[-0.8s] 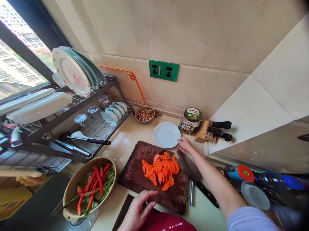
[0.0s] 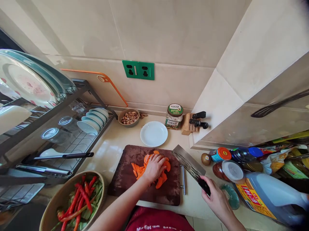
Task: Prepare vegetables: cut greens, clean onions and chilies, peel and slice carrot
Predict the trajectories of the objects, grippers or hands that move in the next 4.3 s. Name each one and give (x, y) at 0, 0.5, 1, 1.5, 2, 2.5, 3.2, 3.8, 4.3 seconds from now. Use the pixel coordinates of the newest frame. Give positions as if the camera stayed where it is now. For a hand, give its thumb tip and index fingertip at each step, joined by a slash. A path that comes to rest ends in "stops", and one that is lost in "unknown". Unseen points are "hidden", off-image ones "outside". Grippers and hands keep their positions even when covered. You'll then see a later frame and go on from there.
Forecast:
black-handled cleaver: (192, 169) (182, 176) (172, 175) (165, 144) (167, 138) (182, 174) (163, 189) (158, 182) (160, 140)
bunch of carrot slices: (163, 163) (163, 162) (159, 161) (158, 130) (152, 131) (149, 134) stops
bunch of carrot slices: (150, 169) (150, 169) (150, 169) (150, 169) (150, 169) (150, 169) (153, 172) (156, 168) (156, 132)
left hand: (165, 166)/(167, 159) (172, 176)/(169, 156) (170, 167)/(168, 154) (166, 136)/(164, 129) (159, 134)/(159, 129) (162, 196)/(167, 182) (158, 185)/(158, 163) (162, 173)/(162, 160) (164, 137)/(162, 128)
right hand: (203, 189)/(200, 178) (187, 183)/(186, 185) (174, 184)/(174, 186) (167, 147)/(170, 151) (170, 144)/(172, 147) (191, 185)/(191, 190) (166, 202)/(166, 205) (163, 191)/(162, 193) (162, 141)/(163, 145)

